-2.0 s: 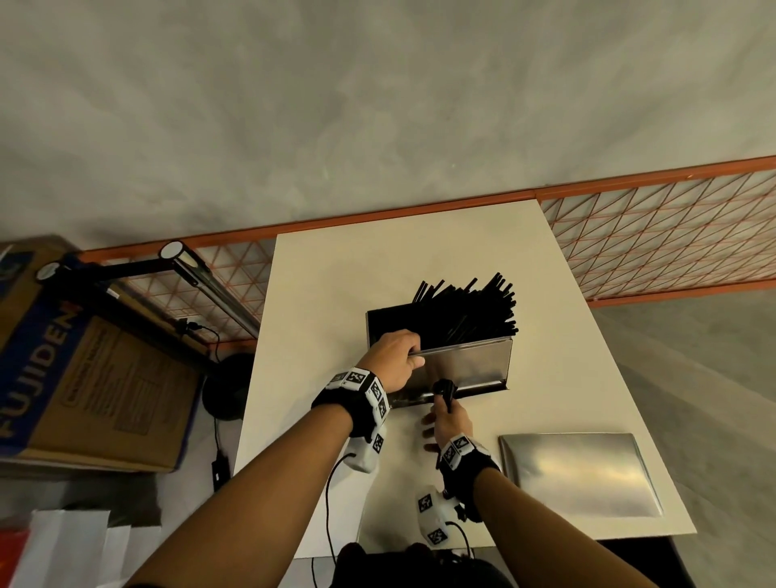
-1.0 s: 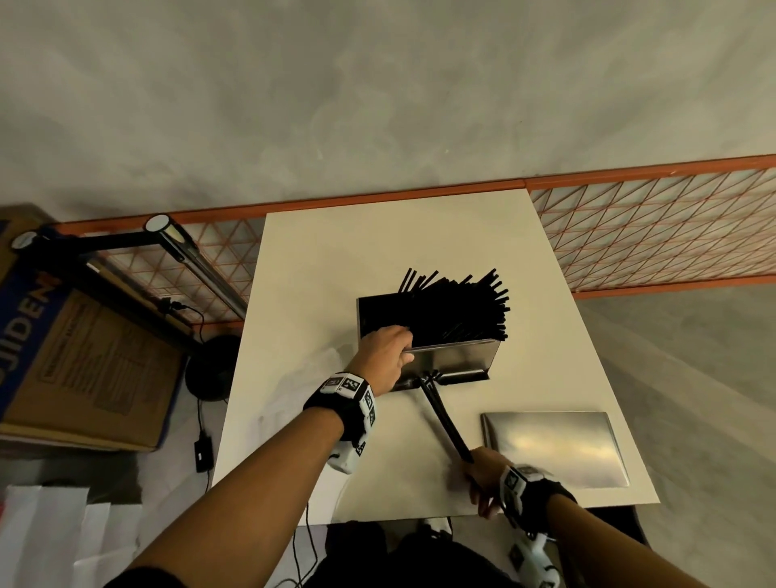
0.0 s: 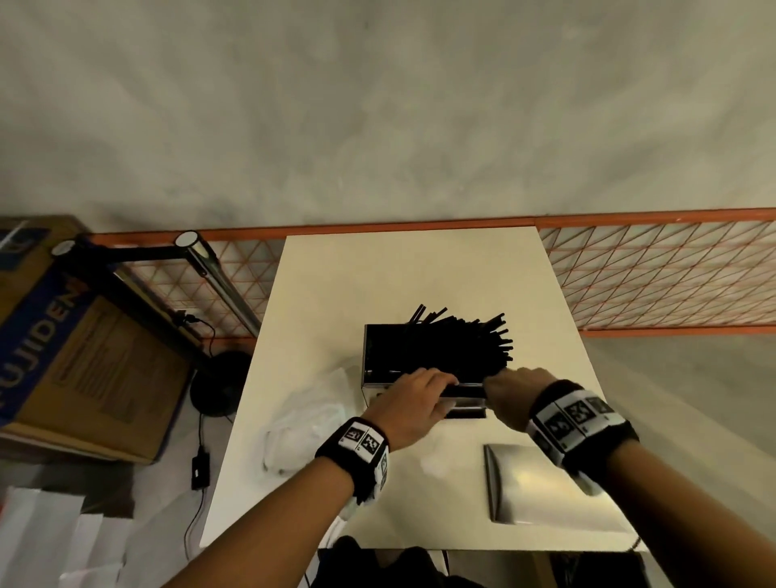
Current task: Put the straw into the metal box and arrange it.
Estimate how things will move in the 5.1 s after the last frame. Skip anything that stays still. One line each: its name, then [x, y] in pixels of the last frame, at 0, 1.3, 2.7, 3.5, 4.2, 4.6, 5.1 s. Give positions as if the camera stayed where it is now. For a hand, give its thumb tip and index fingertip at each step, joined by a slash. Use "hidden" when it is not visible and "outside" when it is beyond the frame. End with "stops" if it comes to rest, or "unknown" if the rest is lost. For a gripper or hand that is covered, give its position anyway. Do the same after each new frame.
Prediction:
large bundle of black straws: [451, 347] [456, 342] [458, 329] [455, 332] [448, 329] stops
left hand: [453, 399]/[452, 376] [443, 389]/[407, 324] [432, 351]/[406, 325] [424, 352]/[404, 329] [422, 367]/[411, 325] [414, 361]/[406, 329] [416, 363]/[408, 330]
right hand: [494, 395]/[494, 396] [530, 394]/[515, 383] [434, 369]/[430, 359] [408, 379]/[411, 372] [455, 330]/[450, 341] [446, 344]/[457, 330] [452, 343]/[456, 350]

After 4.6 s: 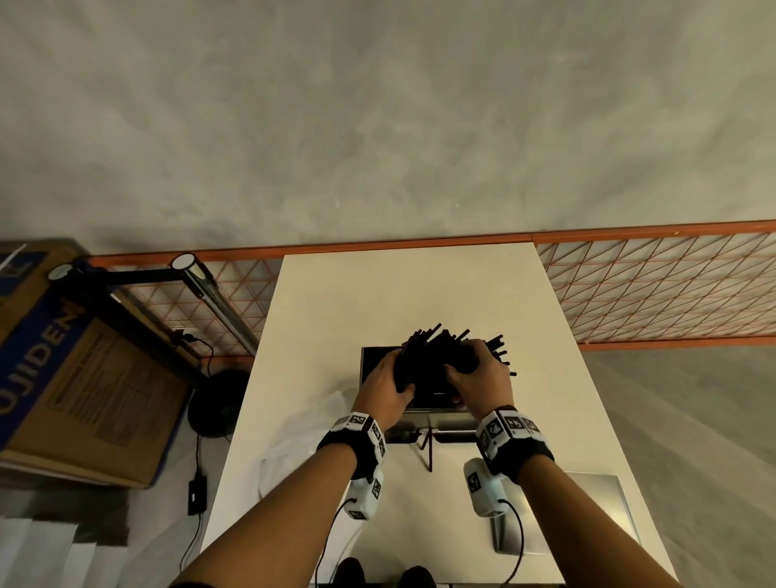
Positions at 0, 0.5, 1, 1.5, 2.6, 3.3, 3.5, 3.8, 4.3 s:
large bundle of black straws: [443, 364] [441, 367] [455, 375] [455, 375] [449, 368] [450, 366] [446, 366] [446, 372] [438, 369]
few loose black straws: [429, 451] [429, 451] [422, 453] [429, 452] [447, 401] hidden hidden hidden hidden
left hand: [412, 385]/[404, 352] [414, 387]/[406, 353] [426, 393]/[410, 356] [430, 396]/[410, 355] [442, 407]/[441, 386] [413, 380]/[416, 369] [412, 386]/[409, 361] [429, 382]/[406, 343] [444, 397]/[402, 343]
right hand: [444, 368]/[455, 354] [449, 370]/[453, 377] [414, 461]/[413, 435] [426, 451]/[417, 453] [457, 396]/[465, 398] [441, 401]/[445, 394] [447, 383]/[444, 382] [469, 331]/[465, 333] [446, 359]/[450, 357]

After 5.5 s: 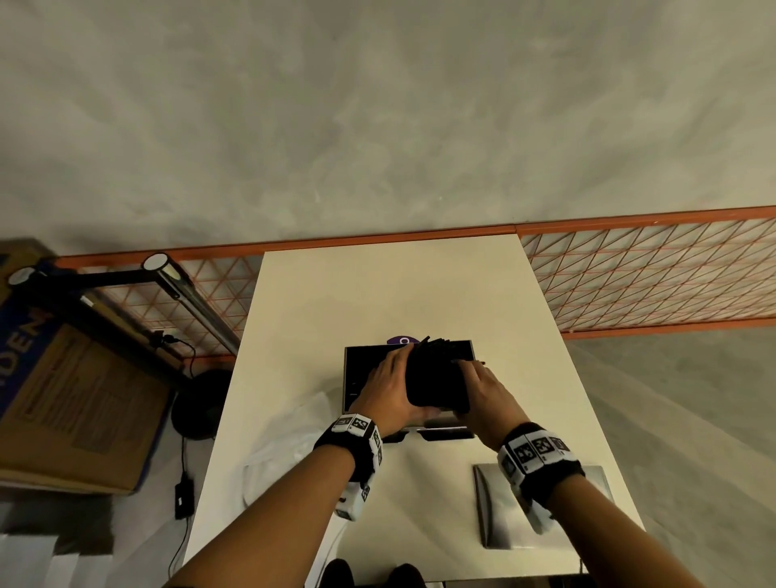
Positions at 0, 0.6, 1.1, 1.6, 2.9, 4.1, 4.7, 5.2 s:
large bundle of black straws: [435, 373] [430, 372] [427, 369] [422, 359] [441, 364] [435, 364] [433, 367] [432, 370]
left hand: [445, 409]/[413, 343] [442, 409]/[411, 344] [437, 408]/[409, 342] [428, 394]/[400, 336] [424, 386]/[409, 340] [428, 397]/[413, 341] [427, 398]/[417, 342] [419, 393]/[419, 342]
right hand: [456, 409]/[452, 366] [462, 398]/[450, 364] [437, 393]/[441, 364] [451, 377]/[441, 352] [446, 390]/[466, 382] [432, 402]/[436, 393] [459, 392]/[459, 389] [462, 368]/[465, 359]

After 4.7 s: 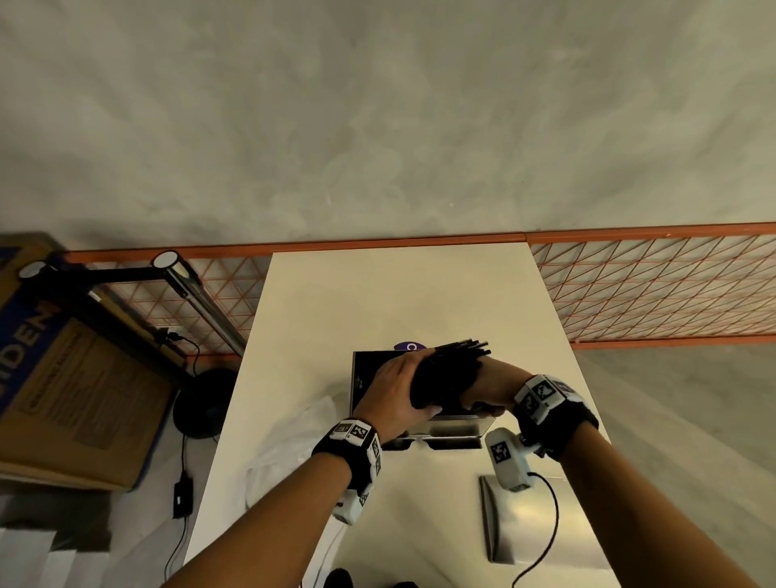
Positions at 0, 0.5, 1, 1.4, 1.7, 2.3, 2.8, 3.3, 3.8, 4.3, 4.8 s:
large bundle of black straws: [444, 376] [442, 379] [434, 379] [423, 380] [425, 380] [427, 394] [428, 406] [427, 410] [426, 411] [426, 419] [428, 417]
left hand: [436, 407]/[428, 349] [428, 402]/[430, 350] [446, 411]/[424, 346] [418, 419]/[392, 348] [428, 404]/[391, 326] [447, 440]/[433, 375] [447, 452]/[431, 388] [444, 454]/[422, 376] [440, 451]/[420, 401] [440, 459]/[419, 400] [441, 458]/[421, 400]
right hand: [469, 402]/[470, 399] [473, 377]/[476, 368] [462, 355]/[468, 339] [467, 348]/[468, 333] [459, 349]/[459, 334] [438, 390]/[443, 376] [439, 399]/[446, 400] [429, 412]/[443, 414] [423, 393]/[434, 390] [421, 405]/[424, 392] [423, 390]/[424, 382]

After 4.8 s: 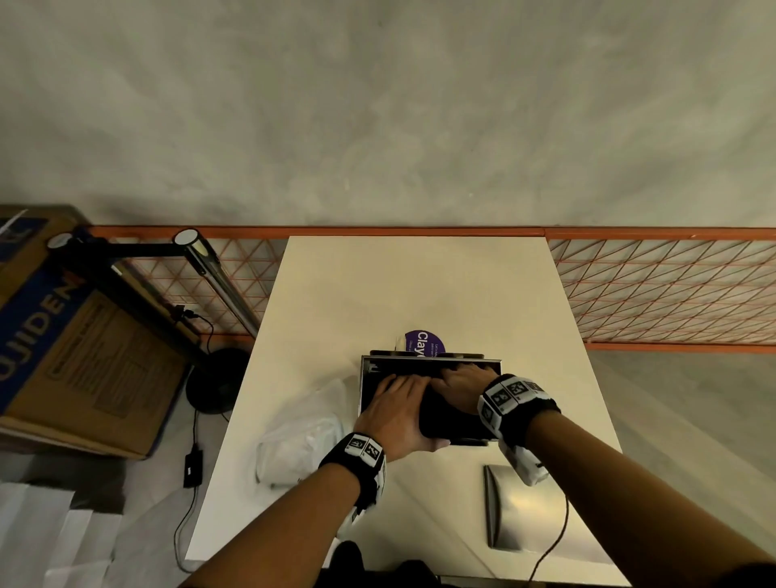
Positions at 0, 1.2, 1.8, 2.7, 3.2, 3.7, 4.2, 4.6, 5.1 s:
large bundle of black straws: [436, 404] [439, 406] [437, 406] [437, 400] [436, 395] [442, 381] [441, 374] stops
left hand: [447, 443]/[431, 386] [447, 443]/[428, 389] [445, 444]/[427, 394] [446, 438]/[427, 389] [444, 428]/[425, 383] [449, 410]/[427, 364] [448, 402]/[422, 353] [448, 396]/[432, 355] [449, 393]/[444, 344]
right hand: [433, 376]/[434, 369] [413, 365]/[419, 363] [425, 372]/[421, 361] [417, 374]/[425, 376] [446, 375]/[444, 363] [453, 359]/[455, 353] [471, 371]/[462, 359] [450, 361]/[440, 359] [486, 333]/[484, 329]

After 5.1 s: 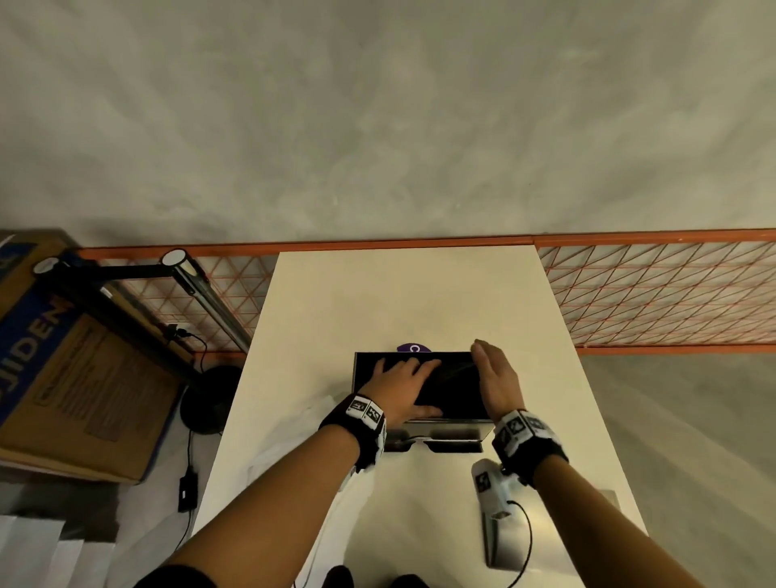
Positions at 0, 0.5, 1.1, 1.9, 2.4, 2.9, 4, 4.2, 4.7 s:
large bundle of black straws: [436, 387] [433, 387] [419, 386] [431, 387] stops
left hand: [441, 408]/[434, 358] [424, 410]/[422, 363] [393, 412]/[408, 362] [432, 430]/[420, 369] [425, 447]/[423, 368] [415, 441]/[422, 366] [428, 432]/[418, 359] [434, 431]/[418, 359] [436, 418]/[425, 364]
right hand: [474, 347]/[474, 342] [466, 358]/[470, 349] [447, 377]/[441, 363] [432, 420]/[449, 409] [444, 442]/[449, 420] [437, 444]/[445, 422] [442, 435]/[442, 404] [449, 428]/[443, 397] [453, 398]/[439, 387]

